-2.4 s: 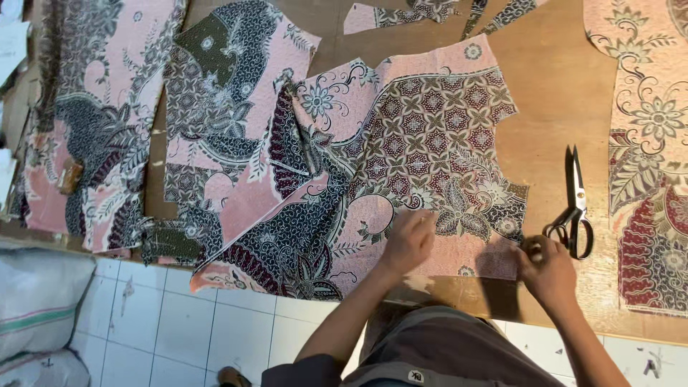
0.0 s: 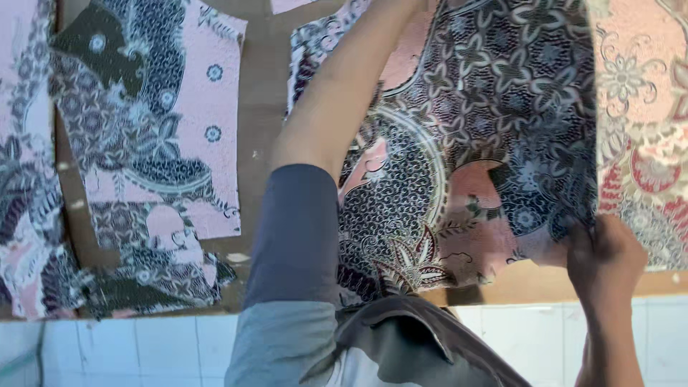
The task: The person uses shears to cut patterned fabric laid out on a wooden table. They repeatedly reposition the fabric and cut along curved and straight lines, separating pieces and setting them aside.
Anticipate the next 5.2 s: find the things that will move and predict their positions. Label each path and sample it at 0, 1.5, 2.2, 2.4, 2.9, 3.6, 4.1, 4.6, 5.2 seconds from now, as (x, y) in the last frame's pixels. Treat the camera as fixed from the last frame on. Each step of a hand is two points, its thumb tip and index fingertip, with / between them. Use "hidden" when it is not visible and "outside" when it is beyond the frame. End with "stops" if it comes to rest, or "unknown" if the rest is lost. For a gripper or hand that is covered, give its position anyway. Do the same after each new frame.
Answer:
pink batik offcut with maroon lattice pattern: (451, 151) (373, 176) (341, 167) (345, 164) (346, 163) (360, 188) stops
left hand: (418, 12)/outside (254, 101)/(250, 108) (319, 144)/(299, 125) (362, 203)/(343, 177) (387, 261)/(363, 248) (370, 288)/(357, 292) (406, 296)/(408, 297) (395, 276)/(394, 273) (391, 291)/(386, 282)
right hand: (564, 221)/(579, 240) (415, 226)/(419, 223) (417, 212)/(431, 193) (443, 177)/(457, 160) (443, 137)/(437, 121) (456, 189)/(452, 179) (398, 91)/(381, 65) (372, 100)/(358, 84) (379, 152)/(366, 110)

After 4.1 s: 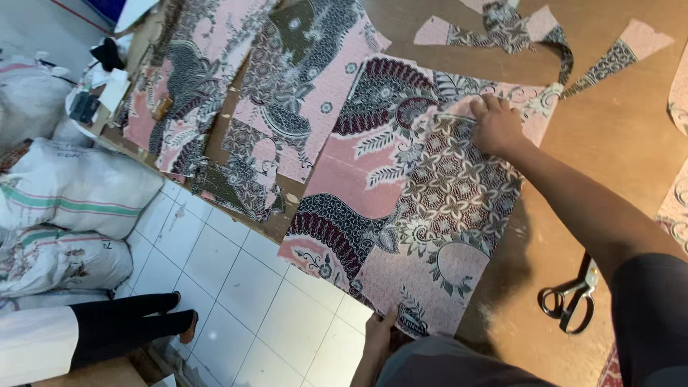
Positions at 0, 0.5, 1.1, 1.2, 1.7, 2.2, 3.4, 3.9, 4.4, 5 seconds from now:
pink batik offcut with maroon lattice pattern: (406, 193) (405, 194) (404, 194) (410, 193) (414, 176) (408, 188) (425, 176) (417, 179) (425, 203) (425, 197)
left hand: (393, 305)/(395, 310) (394, 286)/(396, 286) (382, 290)/(383, 283) (380, 292)/(382, 283) (349, 257)/(349, 258) (334, 265)/(334, 264) (333, 199)/(312, 186) (333, 235)/(330, 234) (405, 243)/(402, 221) (415, 219)/(407, 195)
right hand: (477, 134)/(472, 107) (451, 131)/(447, 116) (430, 167)/(438, 132) (427, 221)/(423, 179) (448, 313)/(429, 286) (447, 312)/(430, 284) (486, 260)/(502, 231) (484, 265)/(471, 237) (470, 200)/(495, 177) (549, 88)/(595, 71)

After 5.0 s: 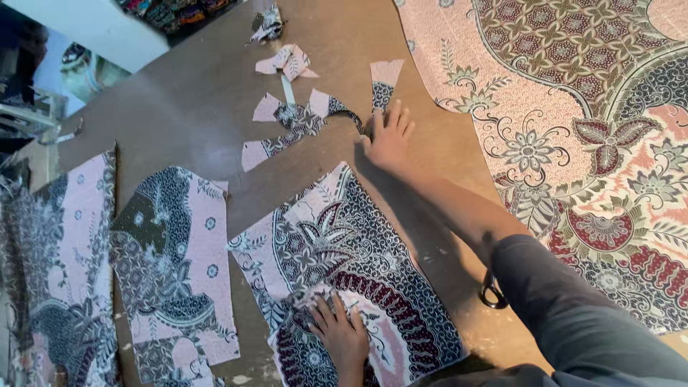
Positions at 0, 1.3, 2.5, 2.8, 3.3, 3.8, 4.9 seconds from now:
black-handled tailor's shears: (492, 290) (492, 290) (492, 290) (492, 290) (492, 290) (491, 305) (501, 312)
triangular pink and dark fabric scrap: (383, 91) (327, 110) stops
curved dark fabric scrap with pink end: (339, 109) (316, 120) stops
left hand: (353, 310)/(331, 294) (348, 264)/(326, 248) (351, 264)/(330, 249) (356, 265)/(336, 250) (356, 263)/(337, 248) (402, 292)/(389, 272) outside/(565, 380)
right hand: (359, 143)/(376, 113) (487, 305)/(499, 271) (528, 317)/(556, 282) (494, 333)/(503, 294) (493, 336)/(498, 303) (505, 345)/(503, 325) (503, 358)/(503, 340)

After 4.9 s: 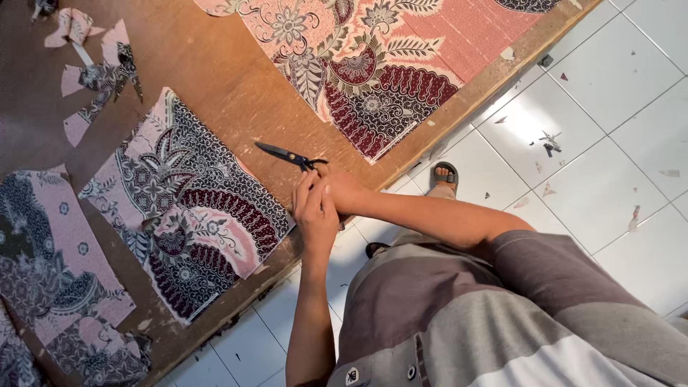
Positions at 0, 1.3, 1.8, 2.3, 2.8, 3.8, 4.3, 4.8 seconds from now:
large pink batik fabric sheet: (376, 54) outside outside (411, 29) (438, 41) (446, 29) (447, 27) (451, 13)
right hand: (317, 197)/(312, 183) (467, 85)/(464, 78) (463, 83)/(464, 77) (489, 79)/(469, 72) (495, 70)/(482, 69) (503, 46)/(502, 28) (516, 13)/outside (461, 59)/(446, 33)

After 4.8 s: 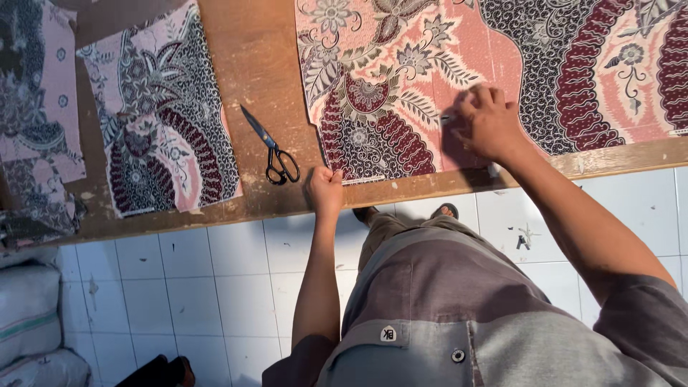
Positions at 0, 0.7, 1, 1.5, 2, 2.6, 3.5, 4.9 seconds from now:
black-handled tailor's shears: (272, 147) (272, 147) (272, 147) (272, 147) (272, 147) (272, 147) (268, 144) (674, 210)
large pink batik fabric sheet: (495, 81) (507, 65) (502, 68) (448, 11) stops
left hand: (341, 172)/(332, 178) (339, 173)/(332, 171) (340, 172)/(332, 174) (338, 172)/(334, 171) (338, 172)/(334, 173) (341, 171)/(329, 176) (281, 155)/(268, 150) (658, 228)/(647, 217)
right hand: (457, 139)/(461, 107) (575, 90)/(618, 61) (593, 90)/(636, 61) (581, 122)/(623, 93) (543, 144)/(576, 110) (452, 161)/(468, 124) (453, 162)/(477, 128) (656, 267)/(652, 231)

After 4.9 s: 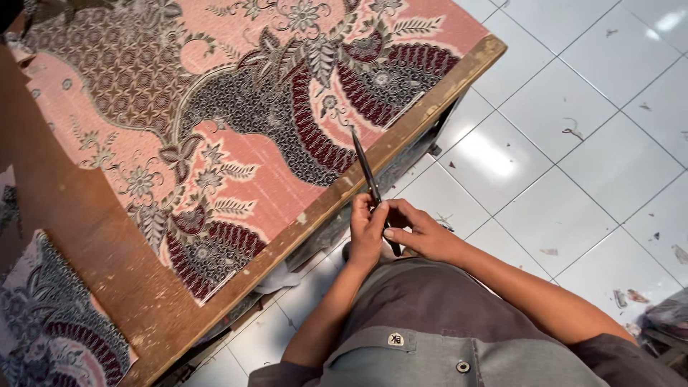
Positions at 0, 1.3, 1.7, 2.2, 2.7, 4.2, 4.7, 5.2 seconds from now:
black-handled tailor's shears: (372, 191) outside outside outside outside outside outside outside
left hand: (383, 205)/(378, 200) (442, 2)/(410, 1) outside outside outside outside outside outside
right hand: (388, 234)/(379, 209) outside outside outside outside outside outside outside

